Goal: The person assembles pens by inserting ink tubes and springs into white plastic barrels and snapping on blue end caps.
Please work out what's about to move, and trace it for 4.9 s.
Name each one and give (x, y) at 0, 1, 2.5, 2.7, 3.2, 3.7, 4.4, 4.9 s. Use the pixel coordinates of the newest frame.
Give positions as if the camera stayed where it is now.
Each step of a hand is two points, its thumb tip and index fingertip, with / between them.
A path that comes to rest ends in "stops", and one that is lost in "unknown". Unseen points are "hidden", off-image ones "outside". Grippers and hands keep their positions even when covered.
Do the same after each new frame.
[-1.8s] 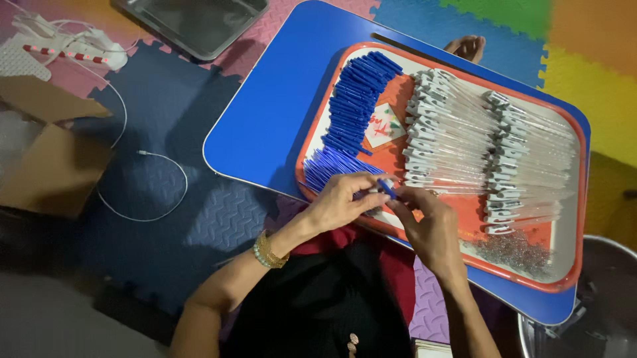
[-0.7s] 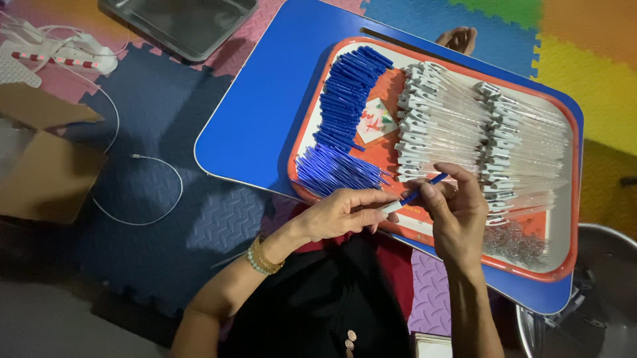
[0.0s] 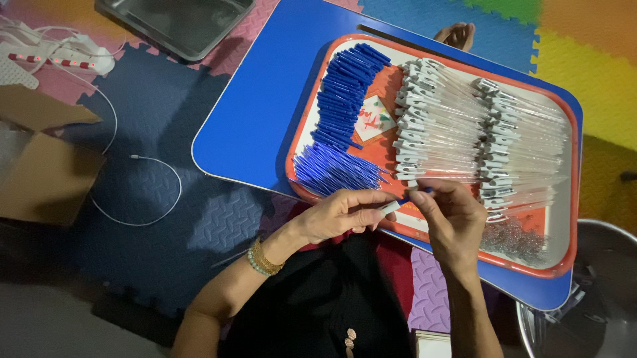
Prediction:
blue end cap plunger: (415, 196) (406, 170) hidden hidden hidden hidden hidden hidden
thin blue ink tube: hidden hidden hidden hidden hidden (384, 169) (395, 181) (403, 187)
left hand: (384, 214)/(400, 197) (400, 193)/(409, 161) (348, 152)/(356, 143) (354, 160)/(361, 150) (371, 178)/(376, 169) (373, 168)/(374, 163) (389, 177)/(385, 177) (399, 185)/(388, 185)
right hand: (412, 194)/(419, 181) (369, 230)/(386, 189) unknown

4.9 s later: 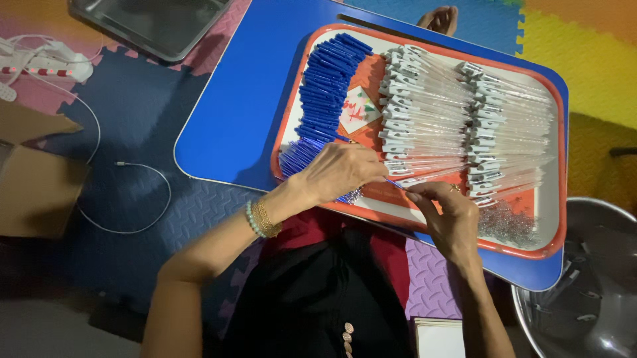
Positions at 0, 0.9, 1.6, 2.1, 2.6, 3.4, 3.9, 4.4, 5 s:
clear pen barrel with white clip: (420, 179) (420, 179) (411, 187) (401, 174) (404, 172) (385, 173) (302, 130) (316, 152) (350, 181)
thin blue ink tube: (388, 180) (384, 152) (362, 142) (368, 139) (367, 125) (390, 129) hidden hidden hidden
blue end cap plunger: hidden hidden hidden hidden hidden hidden hidden (358, 159) (424, 166)
small metal spring: (404, 189) (406, 175) (388, 171) (391, 166) (390, 156) hidden hidden hidden hidden
left hand: (384, 177)/(374, 178) (393, 158)/(366, 114) (364, 138)/(367, 121) (373, 137)/(378, 117) (376, 126)/(381, 104) (395, 146)/(400, 122) (316, 109)/(323, 85) (343, 160)/(339, 140) (367, 193)/(376, 166)
right hand: (409, 195)/(411, 189) (405, 180)/(415, 173) (419, 190)/(416, 181) (406, 178)/(409, 173) (408, 177)/(410, 172) (396, 163)/(401, 160) (340, 142)/(343, 131) (366, 170)/(367, 162) (409, 172)/(415, 161)

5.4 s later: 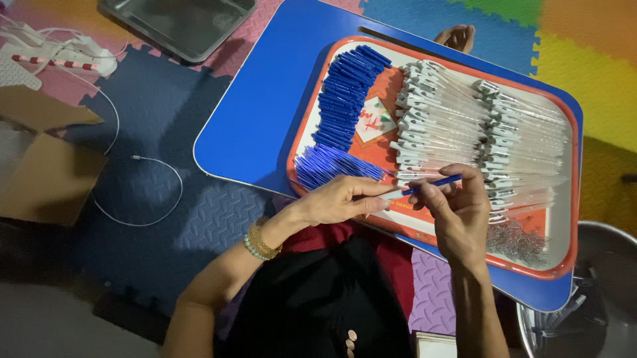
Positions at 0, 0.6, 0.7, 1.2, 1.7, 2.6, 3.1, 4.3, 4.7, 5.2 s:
clear pen barrel with white clip: (378, 198) (380, 199) (381, 201) (382, 204) (381, 206) (377, 213) (381, 208) (386, 211) stops
blue end cap plunger: (432, 185) (433, 188) (429, 189) (428, 192) (427, 193) (425, 196) hidden (425, 200) (430, 201) (434, 201)
left hand: (387, 205)/(401, 188) (384, 204)/(401, 187) (386, 205)/(403, 188) (385, 210)/(400, 195) (390, 204)/(405, 196) (400, 204)/(410, 206) (400, 200)/(411, 200) (403, 209)/(413, 206) stops
right hand: (427, 185)/(440, 170) (440, 188)/(442, 172) (434, 189)/(434, 175) (428, 192)/(429, 180) (422, 192)/(429, 181) (431, 195)/(426, 190) (434, 191)/(430, 187) (428, 198)/(426, 199) (433, 199)/(431, 197) (435, 196)/(436, 193)

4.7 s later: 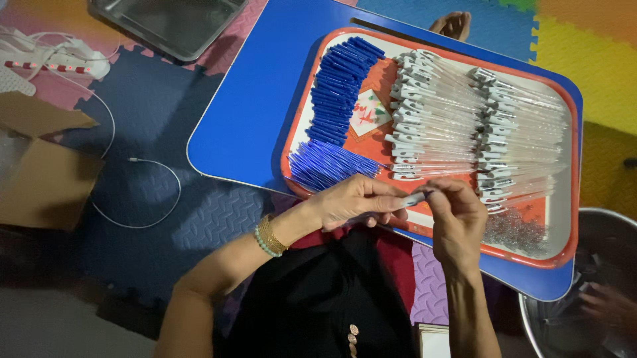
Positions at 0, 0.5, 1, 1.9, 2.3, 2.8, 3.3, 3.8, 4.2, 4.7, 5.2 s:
clear pen barrel with white clip: (386, 206) (387, 206) (394, 211) (396, 212) (401, 213) (473, 241) hidden hidden hidden hidden hidden
blue end cap plunger: (427, 194) (432, 194) (436, 194) (442, 193) hidden hidden hidden hidden hidden hidden hidden
thin blue ink tube: hidden hidden hidden hidden hidden hidden hidden hidden (375, 164) (383, 161) (399, 199)
left hand: (399, 204)/(411, 200) (401, 202)/(411, 198) (411, 205)/(416, 210) (414, 204)/(419, 213) (410, 205)/(414, 219) (435, 232)/(441, 233) (348, 159)/(354, 150) (369, 166)/(369, 160) (376, 167)/(370, 161) (381, 161)/(385, 159) (396, 200)/(402, 199)
right hand: (430, 192)/(428, 190) (432, 189)/(433, 186) (453, 200)/(445, 185) (457, 207)/(451, 185) (440, 212)/(428, 197) (500, 233)/(480, 220) (604, 263)/(617, 256) (443, 201)/(449, 194) (455, 223)/(462, 225) (445, 220)/(451, 206) (442, 202)/(447, 193)

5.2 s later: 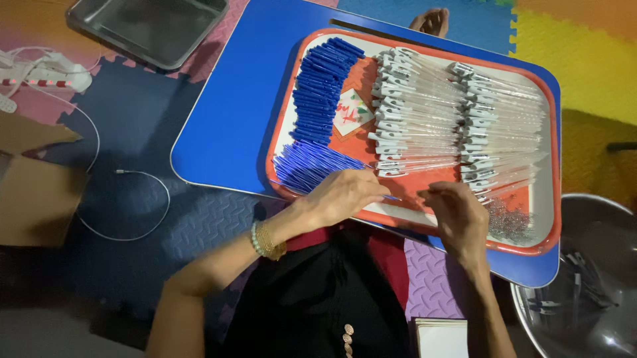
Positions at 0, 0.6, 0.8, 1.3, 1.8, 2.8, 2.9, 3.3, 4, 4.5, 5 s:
thin blue ink tube: (384, 197) (390, 203) (389, 202) (372, 191) (364, 188) (372, 204) (372, 206) (386, 202) (476, 195) (491, 194) (504, 159)
small metal spring: hidden hidden hidden hidden hidden (385, 208) (382, 210) (399, 209) (430, 206) (440, 192) (435, 162)
left hand: (381, 198)/(388, 196) (387, 203)/(394, 201) (386, 204)/(393, 201) (371, 195)/(378, 189) (358, 191)/(366, 184) (362, 203)/(363, 205) (366, 207)/(366, 208) (397, 205)/(403, 171) (382, 177)/(385, 175) (391, 164)/(395, 153) (424, 173)/(434, 138)
right hand: (427, 197)/(430, 188) (422, 207)/(426, 200) (428, 206)/(432, 196) (422, 207)/(418, 199) (375, 196)/(374, 188) (388, 211)/(389, 208) (383, 214)/(384, 208) (385, 212)/(384, 208) (431, 206)/(428, 199) (444, 194)/(442, 188) (442, 167)/(452, 155)

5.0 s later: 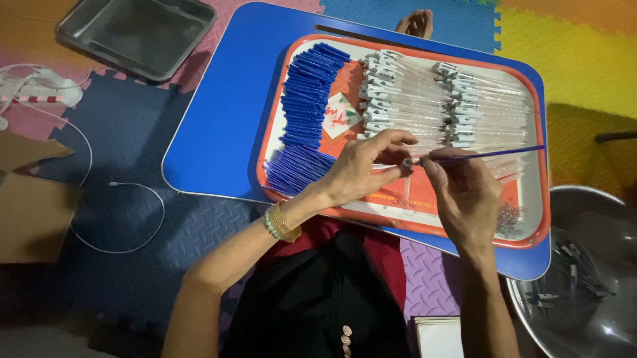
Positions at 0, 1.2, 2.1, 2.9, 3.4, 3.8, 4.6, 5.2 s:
clear pen barrel with white clip: (407, 179) (376, 175) (281, 167) (335, 184) (345, 197) stops
blue end cap plunger: hidden hidden (318, 138) (366, 157) (407, 174) (400, 182) (389, 189) (381, 190)
left hand: (410, 172)/(418, 136) (378, 168)/(389, 137) (281, 174)/(282, 149) (338, 193)/(345, 166) (352, 208)/(363, 185) (353, 209)/(366, 187) (354, 205)/(364, 188) (357, 205)/(363, 188)
right hand: (427, 165)/(436, 152) (445, 120)/(435, 109) (322, 140)/(325, 136) (336, 193)/(343, 180) (415, 170)/(412, 163) (402, 179)/(410, 166) (392, 185)/(398, 182) (380, 181)/(385, 182)

